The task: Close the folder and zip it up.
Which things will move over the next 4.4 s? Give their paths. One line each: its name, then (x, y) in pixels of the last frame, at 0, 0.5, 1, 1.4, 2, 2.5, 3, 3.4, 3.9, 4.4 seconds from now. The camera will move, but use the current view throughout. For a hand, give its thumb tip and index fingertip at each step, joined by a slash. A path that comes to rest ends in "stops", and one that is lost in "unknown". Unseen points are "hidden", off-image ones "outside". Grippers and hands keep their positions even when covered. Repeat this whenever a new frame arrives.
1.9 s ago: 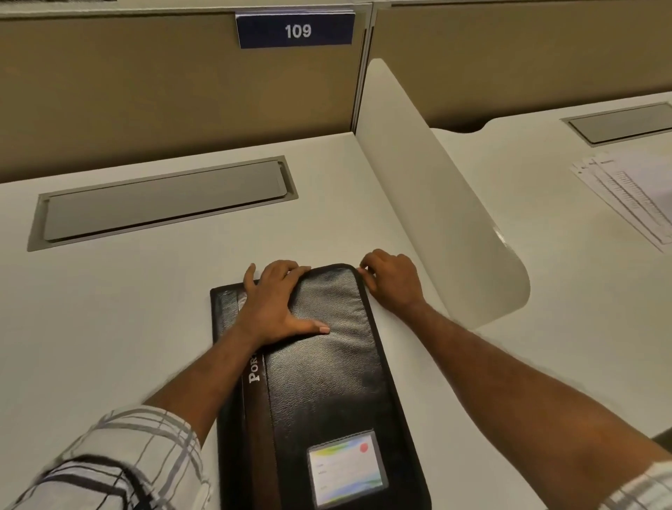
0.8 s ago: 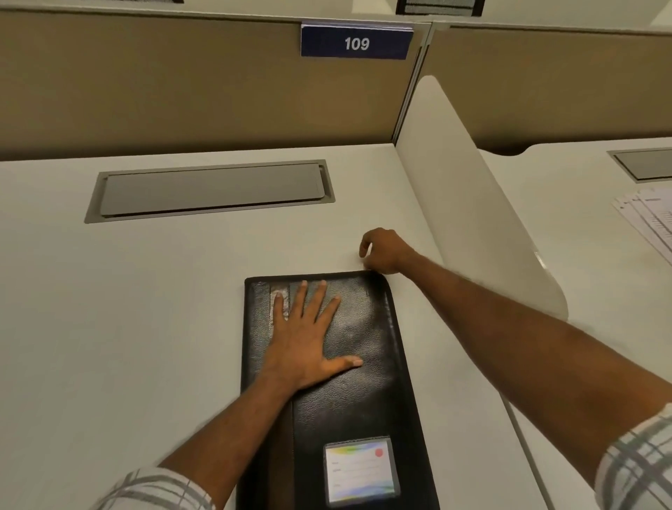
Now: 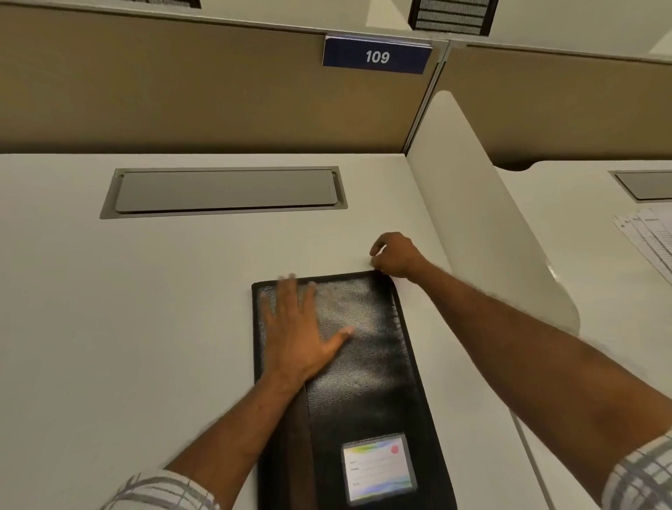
left hand: (356, 326)/(309, 278) (339, 328)/(269, 280) (342, 323)/(316, 280) (395, 341)/(381, 292) (396, 349)/(384, 298) (396, 356)/(388, 304) (411, 356)/(407, 350) (412, 358)/(411, 354) (326, 316)/(246, 286) (330, 325)/(256, 289)
right hand: (377, 263)/(375, 258) (377, 257)/(370, 259) (362, 274)/(382, 263) (362, 271)/(377, 270) (352, 266)/(356, 263) (357, 261)/(360, 259) (345, 261)/(351, 260) (340, 260)/(341, 255) (345, 269)/(365, 262) (341, 269)/(338, 265)

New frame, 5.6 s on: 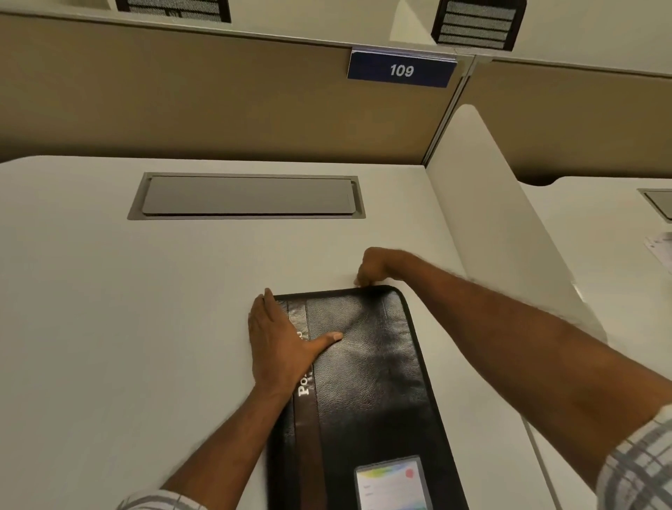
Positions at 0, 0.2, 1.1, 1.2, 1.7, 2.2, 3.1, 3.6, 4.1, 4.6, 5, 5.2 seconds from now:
black leather zip portfolio folder: (356, 427) (355, 427) (354, 430) (351, 429) (350, 429) (349, 430) (344, 441) (346, 444) (349, 441) (350, 442) (349, 443) (350, 448)
left hand: (343, 334)/(264, 291) (345, 335)/(267, 291) (338, 333)/(286, 294) (337, 333)/(285, 293) (364, 311)/(346, 286) (358, 293)/(352, 289) (362, 296)/(359, 302) (371, 302)/(355, 291) (358, 320)/(307, 280) (343, 331)/(283, 283) (316, 368)/(273, 317) (316, 416)/(281, 352)
right hand: (352, 280)/(364, 287) (349, 277)/(355, 284) (401, 291)/(403, 295) (404, 293)/(405, 295) (412, 301)/(399, 297) (405, 292)/(401, 291) (418, 309)/(415, 311) (360, 295)/(365, 295) (330, 291)/(333, 292) (299, 285)/(293, 276) (383, 350)/(411, 312) (387, 423)/(425, 365)

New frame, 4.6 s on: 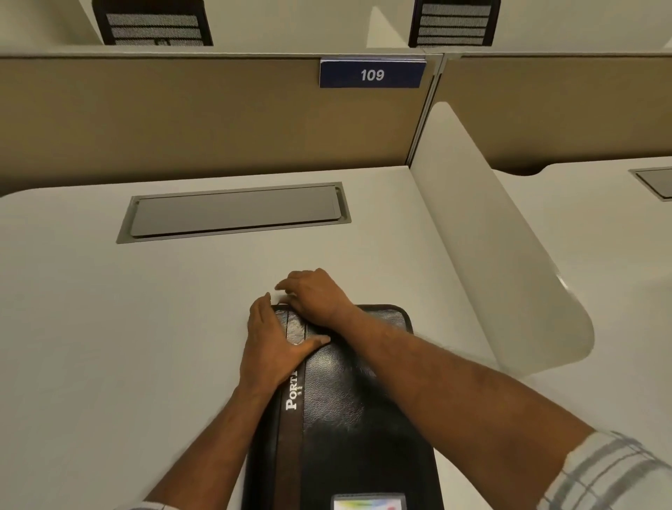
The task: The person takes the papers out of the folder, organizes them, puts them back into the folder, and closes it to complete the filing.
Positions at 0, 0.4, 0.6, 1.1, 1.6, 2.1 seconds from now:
black leather zip portfolio folder: (344, 450) (341, 451) (342, 456) (347, 454) (345, 431) (346, 442)
left hand: (330, 337)/(269, 293) (304, 377)/(259, 328) (305, 425)/(268, 363) (312, 445)/(276, 393) (311, 426)/(272, 379) (306, 450)/(266, 379)
right hand: (285, 295)/(279, 285) (371, 353)/(399, 312) (377, 427)/(415, 365) (368, 425)/(407, 361) (362, 401)/(397, 340) (370, 409)/(404, 349)

